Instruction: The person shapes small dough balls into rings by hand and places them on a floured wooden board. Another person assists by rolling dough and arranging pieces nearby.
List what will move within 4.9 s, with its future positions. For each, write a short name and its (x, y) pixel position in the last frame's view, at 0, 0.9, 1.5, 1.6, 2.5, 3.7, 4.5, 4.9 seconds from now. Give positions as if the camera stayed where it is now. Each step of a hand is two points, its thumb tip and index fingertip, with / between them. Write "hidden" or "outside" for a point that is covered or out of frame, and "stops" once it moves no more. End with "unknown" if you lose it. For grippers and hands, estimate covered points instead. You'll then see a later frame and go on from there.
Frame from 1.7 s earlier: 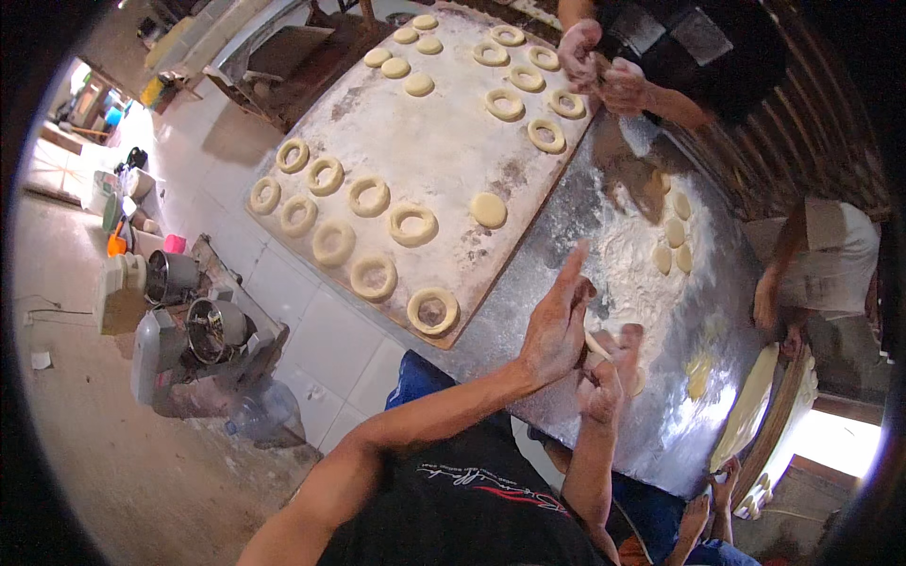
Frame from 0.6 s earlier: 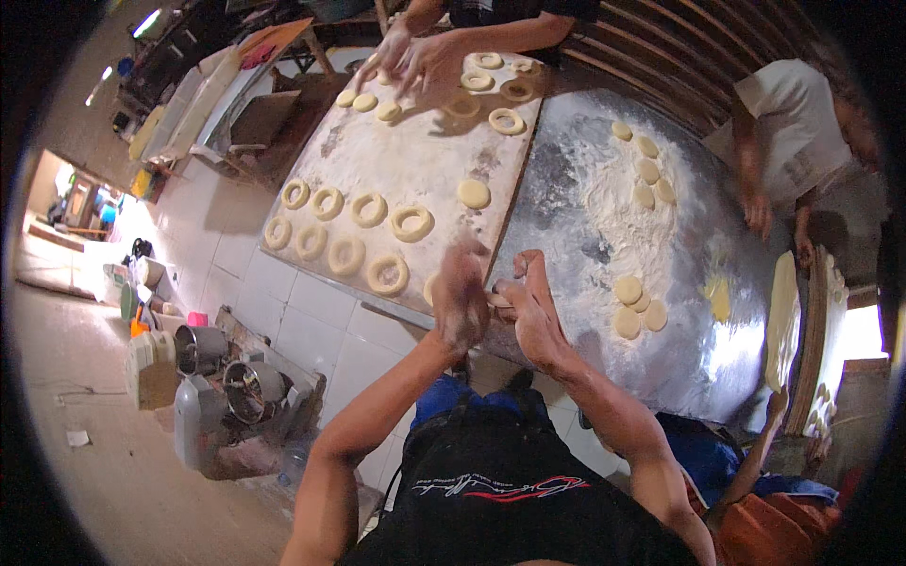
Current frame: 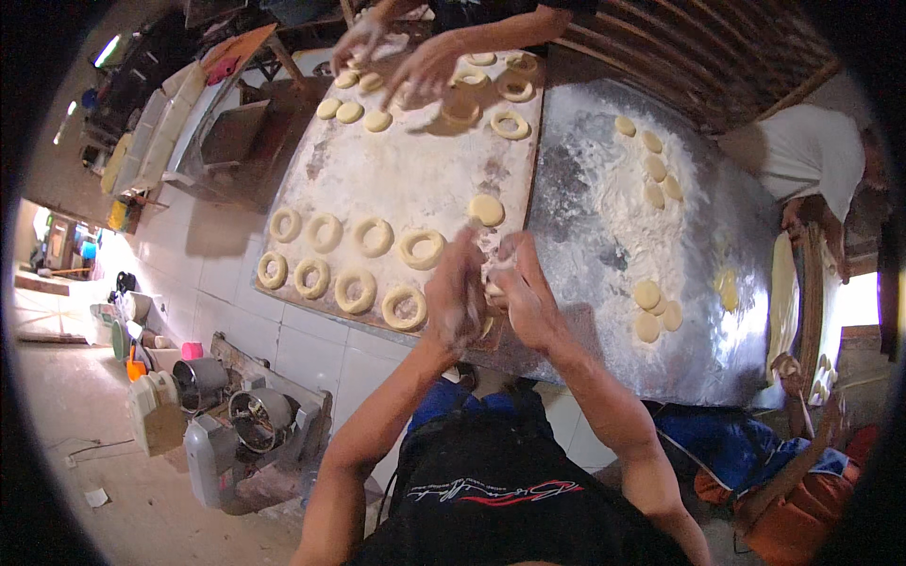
pale dough ring: (493, 287) (443, 258) (442, 281) (452, 286) (422, 242) (486, 268) stops
pale dough piece: (486, 209) (486, 209) (486, 209) (486, 209) (486, 209) (609, 256) (640, 270) (613, 286)
left hand: (477, 257)/(476, 221) (424, 232)/(422, 228) (428, 267)/(398, 220) (425, 249)/(401, 218) (400, 202)/(394, 180) (622, 261)/(610, 240) (624, 280)/(626, 208) (570, 237)/(531, 205)
right hand: (494, 261)/(496, 243) (450, 263)/(447, 225) (473, 258)/(455, 259) (491, 246)/(459, 261) (431, 232)/(434, 202) (674, 310)/(682, 305) (637, 268)/(656, 246) (630, 274)/(616, 255)

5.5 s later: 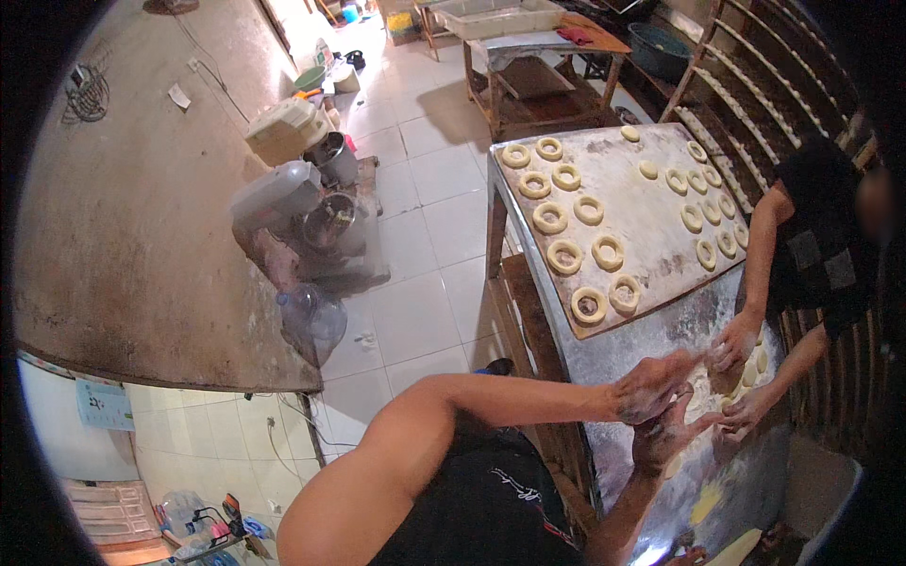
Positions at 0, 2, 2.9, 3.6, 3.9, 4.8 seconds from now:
pale dough piece: hidden (680, 440) (668, 395) (644, 341) (642, 269) (638, 233)
left hand: (678, 379)/(702, 355) (678, 440)/(696, 419) (679, 353)/(691, 336) (653, 294)/(662, 290) (643, 241)/(655, 227) (659, 263)/(669, 240)
right hand: (723, 417)/(686, 379) (681, 449)/(684, 445) (679, 393)/(685, 384) (666, 326)/(658, 323) (653, 257)/(654, 254) (634, 395)/(645, 391)

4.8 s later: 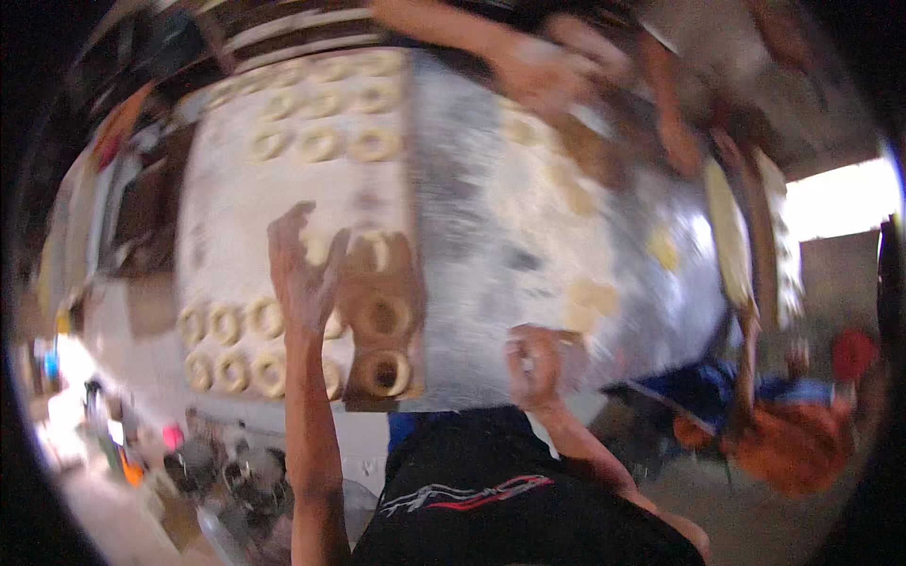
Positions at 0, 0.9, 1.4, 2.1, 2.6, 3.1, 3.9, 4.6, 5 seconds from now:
pale dough piece: (579, 317) (604, 330) (543, 301) (464, 361) (341, 343) (281, 311) (268, 261) (258, 261) (258, 261)
pale dough piece: (582, 293) (582, 293) (582, 293) (582, 293) (582, 293) (582, 293) (582, 293) (595, 296) (615, 311)
left hand: (360, 244)/(336, 215) (592, 330)/(601, 259) (493, 270)/(449, 236) (409, 349)/(357, 329) (294, 321)/(290, 291) (248, 292)/(237, 282) (259, 254)/(252, 246) (586, 295)/(569, 286) (600, 315)/(593, 257)
right hand: (512, 343)/(514, 329) (595, 336)/(607, 314) (540, 314)/(553, 275) (484, 296)/(454, 318) (340, 304)/(332, 311) (274, 289)/(278, 279) (418, 235)/(426, 209) (614, 344)/(615, 336) (603, 310)/(605, 288)

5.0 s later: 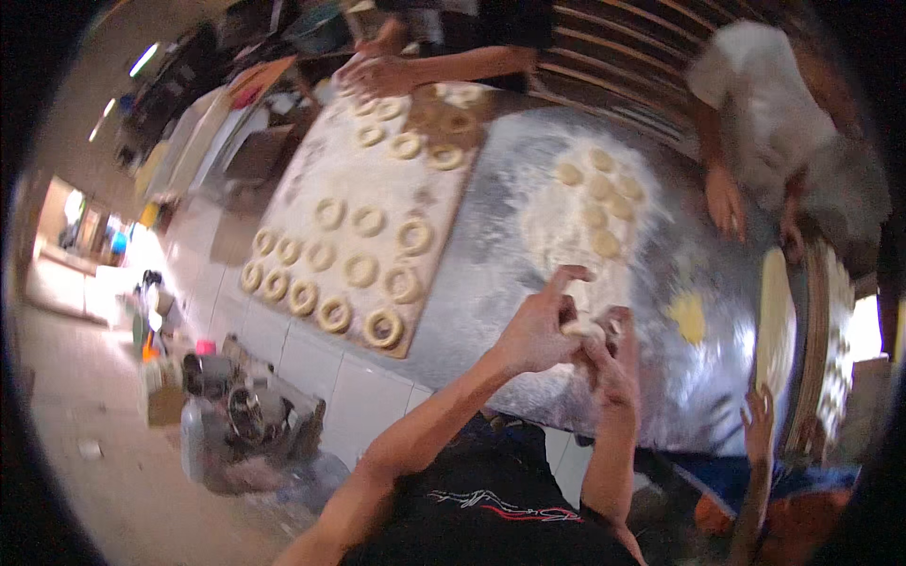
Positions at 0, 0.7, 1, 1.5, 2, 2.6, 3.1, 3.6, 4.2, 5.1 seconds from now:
pale dough piece: (582, 330) (492, 298) (460, 328) (339, 267) (295, 240) (311, 216) (301, 212) stops
pale dough piece: (606, 345) (606, 345) (606, 345) (606, 345) (606, 345) (606, 345) (605, 342) (606, 348) (534, 293) (315, 266)
left hand: (577, 340)/(583, 282) (484, 270)/(446, 230) (438, 289)/(404, 254) (320, 243)/(306, 221) (275, 212)/(270, 194) (308, 212)/(301, 197) (598, 341)/(593, 317) (601, 350)/(598, 325) (523, 270)/(505, 226) (297, 243)/(281, 226)
right hand: (581, 335)/(594, 319) (512, 301)/(529, 277) (482, 290)/(477, 286) (356, 230)/(351, 239) (291, 211)/(301, 211) (432, 230)/(440, 226) (590, 422)/(598, 417) (609, 353)/(623, 336) (541, 301)/(561, 277) (362, 218)/(336, 247)

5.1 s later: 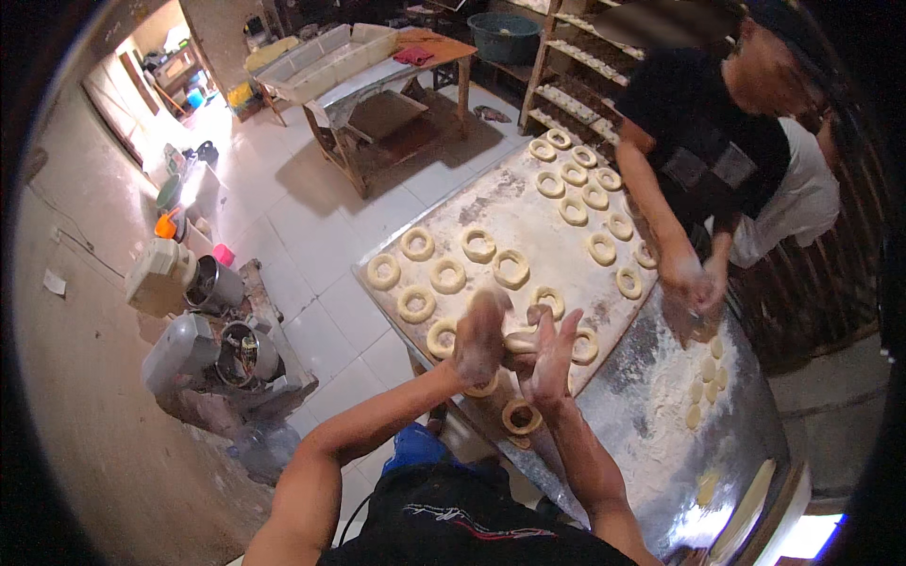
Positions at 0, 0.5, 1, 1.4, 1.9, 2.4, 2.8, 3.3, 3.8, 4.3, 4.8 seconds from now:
pale dough piece: (521, 342) (477, 266) (448, 216) stops
pale dough piece: (694, 416) (694, 416) (694, 416) (694, 416) (694, 416) (694, 415) (686, 470) (670, 462) (657, 460) (641, 458) (612, 370)
left hand: (496, 297)/(476, 259) (456, 237)/(454, 203) (447, 210)/(443, 202) (451, 230)/(449, 205) (595, 327)/(603, 312) (683, 423)/(686, 406) (682, 470)/(705, 432) (675, 451)/(688, 407) (661, 449)/(663, 420) (634, 417)/(632, 398) (607, 351)/(611, 340)
right hand: (573, 316)/(525, 321) (468, 229)/(459, 240) (539, 214)/(543, 203) (584, 327)/(578, 323) (581, 427)/(583, 420) (664, 507)/(663, 502) (683, 468)/(688, 458) (658, 461)/(680, 452) (689, 478)/(679, 467) (671, 448)/(646, 439) (623, 354)/(615, 349)

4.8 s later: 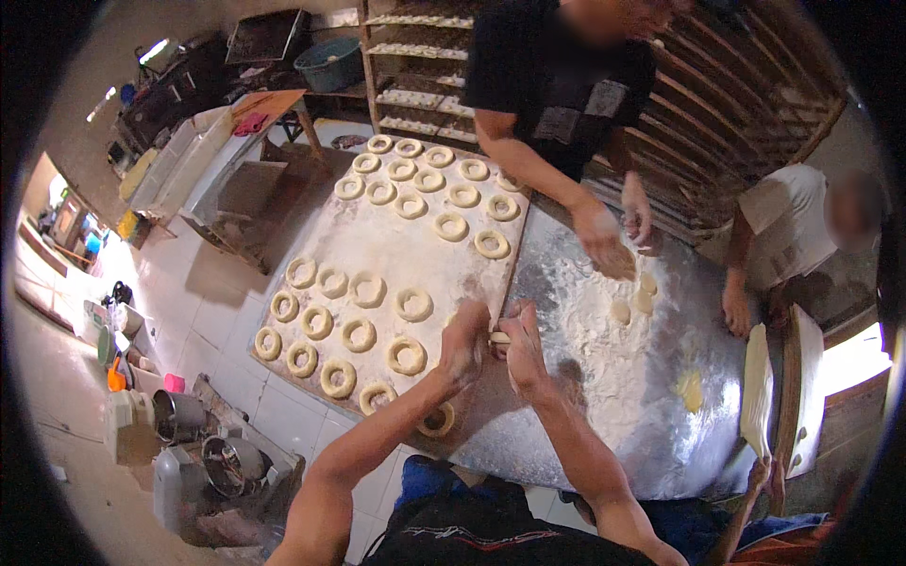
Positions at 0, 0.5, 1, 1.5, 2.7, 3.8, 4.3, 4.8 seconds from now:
pale dough piece: (498, 338) (479, 284) stops
pale dough piece: (620, 313) (620, 313) (603, 306) (648, 388) (579, 429) (392, 249) (435, 277) (435, 277)
left hand: (491, 321)/(493, 308) (471, 259)/(466, 246) (606, 314)/(597, 294) (634, 387)/(631, 358) (548, 386)/(540, 360) (389, 237)/(384, 222) (445, 266)/(434, 247) (634, 278)/(625, 258)
right hand: (505, 317)/(500, 315) (536, 283)/(553, 262) (618, 418)/(621, 411) (638, 386)/(639, 373) (603, 382)/(584, 389) (400, 240)/(409, 236) (554, 380)/(556, 366) (659, 448)/(658, 445)

